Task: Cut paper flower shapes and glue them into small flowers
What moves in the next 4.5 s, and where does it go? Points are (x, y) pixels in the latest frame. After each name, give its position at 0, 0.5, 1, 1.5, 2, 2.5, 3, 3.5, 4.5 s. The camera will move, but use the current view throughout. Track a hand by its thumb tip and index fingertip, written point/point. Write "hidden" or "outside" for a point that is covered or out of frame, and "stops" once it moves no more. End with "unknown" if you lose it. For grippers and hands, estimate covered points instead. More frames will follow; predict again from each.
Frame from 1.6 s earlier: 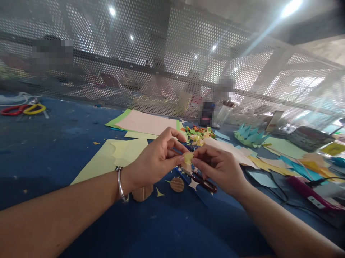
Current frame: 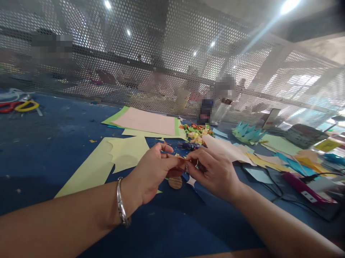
small yellow and peach paper flower piece: (182, 158) (181, 158) (184, 154) (187, 153) (173, 139) (167, 135) (164, 131) (159, 127) (148, 114)
blue hot glue gun: (189, 146) (189, 146) (189, 146) (189, 146) (189, 146) (189, 146) (196, 149) (196, 145) (190, 148)
left hand: (185, 157)/(173, 150) (185, 157)/(178, 150) (187, 155)/(183, 149) (189, 157)/(191, 155) (173, 143)/(170, 142) (169, 139)/(165, 139) (163, 136)/(160, 136) (160, 131)/(158, 130) (150, 122)/(145, 118)
right hand: (190, 161)/(188, 164) (188, 163)/(185, 162) (191, 154)/(190, 161) (190, 154)/(191, 157) (193, 170)/(198, 172) (199, 165)/(202, 169) (213, 155)/(218, 161) (206, 155)/(211, 157) (198, 158)/(202, 158)

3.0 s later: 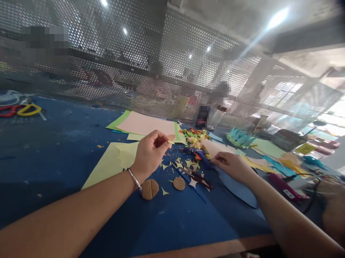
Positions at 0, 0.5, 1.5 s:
small yellow and peach paper flower piece: (171, 139) (167, 135) (158, 125)
left hand: (170, 143)/(168, 143) (167, 139)/(165, 138) (160, 131)/(156, 128)
right hand: (211, 159)/(215, 164) (205, 158)/(209, 160) (198, 162)/(201, 161)

